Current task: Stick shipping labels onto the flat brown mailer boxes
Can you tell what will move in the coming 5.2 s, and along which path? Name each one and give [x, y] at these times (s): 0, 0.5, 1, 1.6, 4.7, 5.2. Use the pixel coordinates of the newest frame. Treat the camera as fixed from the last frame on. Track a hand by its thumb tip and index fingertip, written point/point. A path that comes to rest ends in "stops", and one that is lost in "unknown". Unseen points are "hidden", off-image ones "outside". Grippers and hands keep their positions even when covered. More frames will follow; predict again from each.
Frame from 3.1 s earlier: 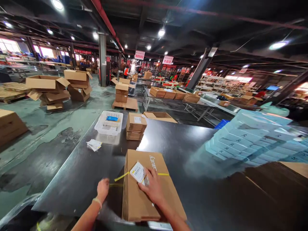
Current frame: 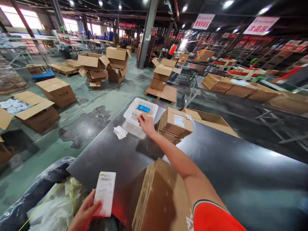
strip of white shipping labels: [105, 194] [104, 189] [104, 185] [133, 219] outside outside
white plastic basket: [141, 114] [141, 114] [139, 118] [135, 126] stops

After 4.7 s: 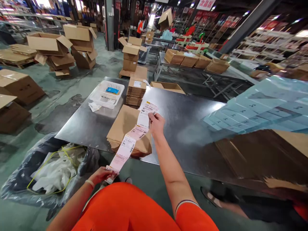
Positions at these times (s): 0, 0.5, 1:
strip of white shipping labels: [132, 138] [124, 141] [127, 139]
left hand: [117, 173]/[113, 173] [123, 149]/[120, 138] [129, 149]/[129, 146]

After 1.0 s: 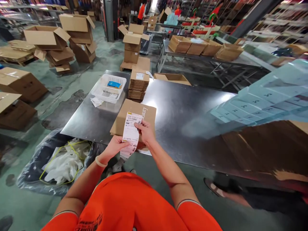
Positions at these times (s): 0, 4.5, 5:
strip of white shipping labels: [130, 133] [93, 166] [107, 162]
flat brown mailer box: hidden [118, 122] [129, 123]
left hand: [133, 144]/[133, 141] [97, 158]/[94, 146] unknown
right hand: [133, 123]/[134, 122] [107, 153]/[110, 155] unknown

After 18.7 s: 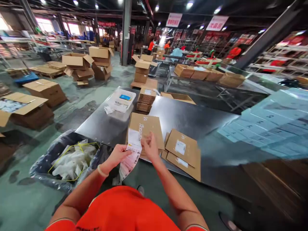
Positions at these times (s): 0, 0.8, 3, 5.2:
strip of white shipping labels: [131, 155] [145, 163] [142, 159] [131, 156]
flat brown mailer box: [146, 130] [146, 130] [156, 136] [185, 153]
left hand: [135, 152]/[136, 152] [148, 160]/[146, 162] [146, 153]/[141, 143] [133, 147]/[131, 141]
right hand: [139, 140]/[142, 134] [150, 149]/[146, 155] [174, 142]/[173, 141] [156, 133]/[159, 131]

